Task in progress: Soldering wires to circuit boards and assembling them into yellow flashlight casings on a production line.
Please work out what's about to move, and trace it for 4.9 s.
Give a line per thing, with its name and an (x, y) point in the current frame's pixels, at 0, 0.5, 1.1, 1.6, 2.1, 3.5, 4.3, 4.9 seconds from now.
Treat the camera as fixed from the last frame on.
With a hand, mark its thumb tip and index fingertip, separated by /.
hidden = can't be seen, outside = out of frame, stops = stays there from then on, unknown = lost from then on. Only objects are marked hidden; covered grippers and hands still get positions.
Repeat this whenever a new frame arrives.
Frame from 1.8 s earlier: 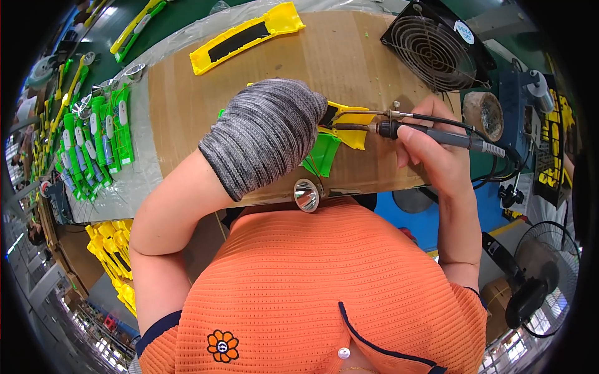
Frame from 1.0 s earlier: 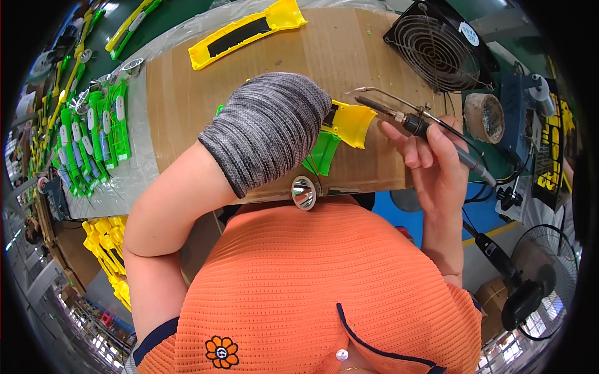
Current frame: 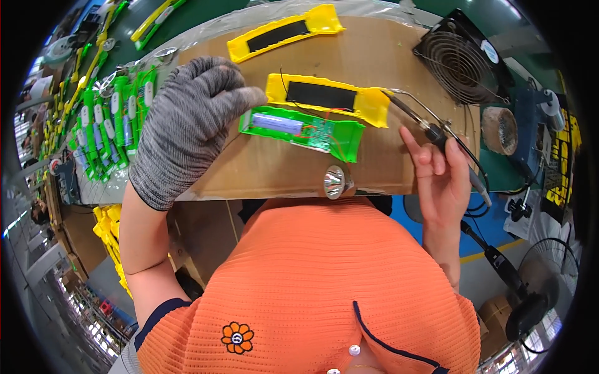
soldering iron with solder feed tube: (442, 141) (433, 144) (412, 122) (427, 136) (414, 139) (468, 163) (447, 159) (443, 138)
yellow flashlight casing with black panel: (326, 97) (326, 97) (318, 90) (361, 120) (355, 118) (362, 120) (349, 118) (337, 104)
green flashlight casing with circuit board and reflector: (302, 131) (302, 131) (300, 123) (327, 145) stops
left hand: (242, 109)/(259, 93) (258, 101)/(253, 75) (273, 96)/(274, 89) (316, 105)/(323, 96) (311, 101)/(312, 97) (312, 100)/(311, 96) (299, 106)/(296, 101) (328, 197)/(349, 186)
right hand: (451, 141)/(449, 146) (445, 144)/(442, 146) (417, 125)/(422, 120) (433, 137)/(437, 133) (409, 139)/(419, 134) (473, 162)/(475, 162) (456, 165)/(455, 165) (451, 140)/(449, 142)

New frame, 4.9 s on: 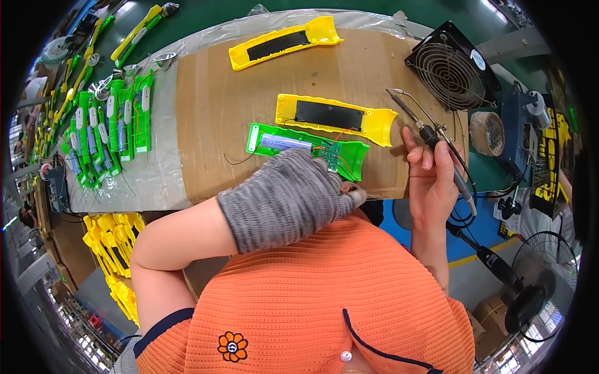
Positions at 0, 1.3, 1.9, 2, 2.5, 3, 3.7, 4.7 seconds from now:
soldering iron with solder feed tube: (434, 142) (416, 177) (410, 182) (409, 181) (405, 183) (439, 159) (445, 157) (450, 151)
yellow flashlight casing with black panel: (334, 117) (334, 117) (334, 117) (334, 117) (334, 117) (334, 117) (333, 122) outside
green flashlight casing with circuit board and reflector: (307, 148) (326, 144) (331, 144) (331, 143) (332, 142) (337, 144) (338, 146) (175, 21)
left hand: (327, 202)/(346, 191) (307, 154)/(315, 146) (309, 152)/(314, 142) (310, 152)/(316, 142) (315, 155)/(316, 144) (310, 146)/(316, 134) (293, 151)/(316, 116) (152, 87)/(141, 74)
right hand: (442, 144)/(440, 145) (426, 177)/(427, 173) (406, 177)/(415, 174) (405, 177)/(414, 173) (403, 180)/(413, 179) (447, 158)/(447, 164) (453, 158)/(452, 165) (456, 149)/(454, 156)

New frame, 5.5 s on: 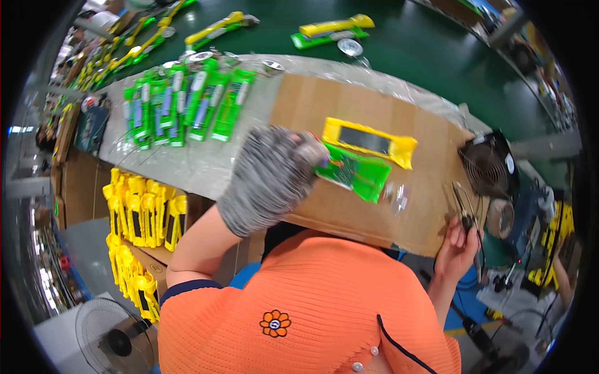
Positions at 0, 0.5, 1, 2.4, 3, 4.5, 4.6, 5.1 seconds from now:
soldering iron with solder feed tube: (468, 224) (443, 241) (422, 227) (422, 225) (446, 235) (448, 217) (447, 217) (442, 210)
yellow flashlight casing with black panel: (369, 142) (369, 142) (369, 142) (369, 142) (369, 142) (408, 188) stops
green flashlight casing with circuit board and reflector: (339, 168) (360, 188) (363, 191) (365, 194) (358, 187) (384, 192) stops
left hand: (307, 165)/(318, 150) (348, 184)/(352, 166) (354, 190)/(355, 184) (350, 190)/(357, 183) (316, 175)/(341, 159) (368, 170)/(373, 163) (372, 171)/(379, 165) (381, 170)/(380, 167)
right hand: (474, 229)/(470, 237) (451, 242)/(452, 239) (425, 227)/(431, 226) (424, 223)/(428, 222) (454, 234)/(453, 232) (453, 214)/(456, 213) (453, 215)/(456, 213) (443, 206)/(446, 205)

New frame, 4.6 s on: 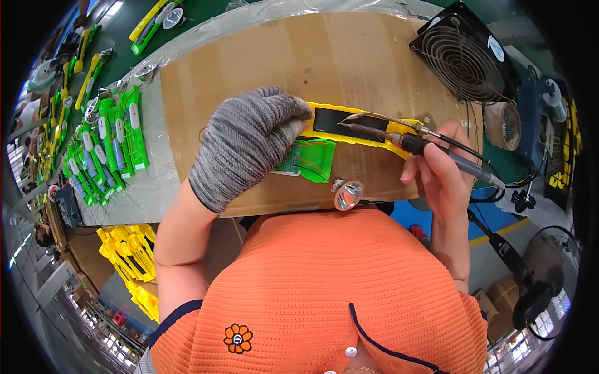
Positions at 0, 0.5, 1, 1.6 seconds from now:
soldering iron with solder feed tube: (424, 149) (413, 141) (409, 139) (418, 139)
left hand: (294, 124)/(300, 113) (306, 118)/(305, 113) stops
right hand: (431, 145)/(436, 139) (412, 136)/(418, 132) (403, 134)/(410, 133) (416, 134)/(421, 132)

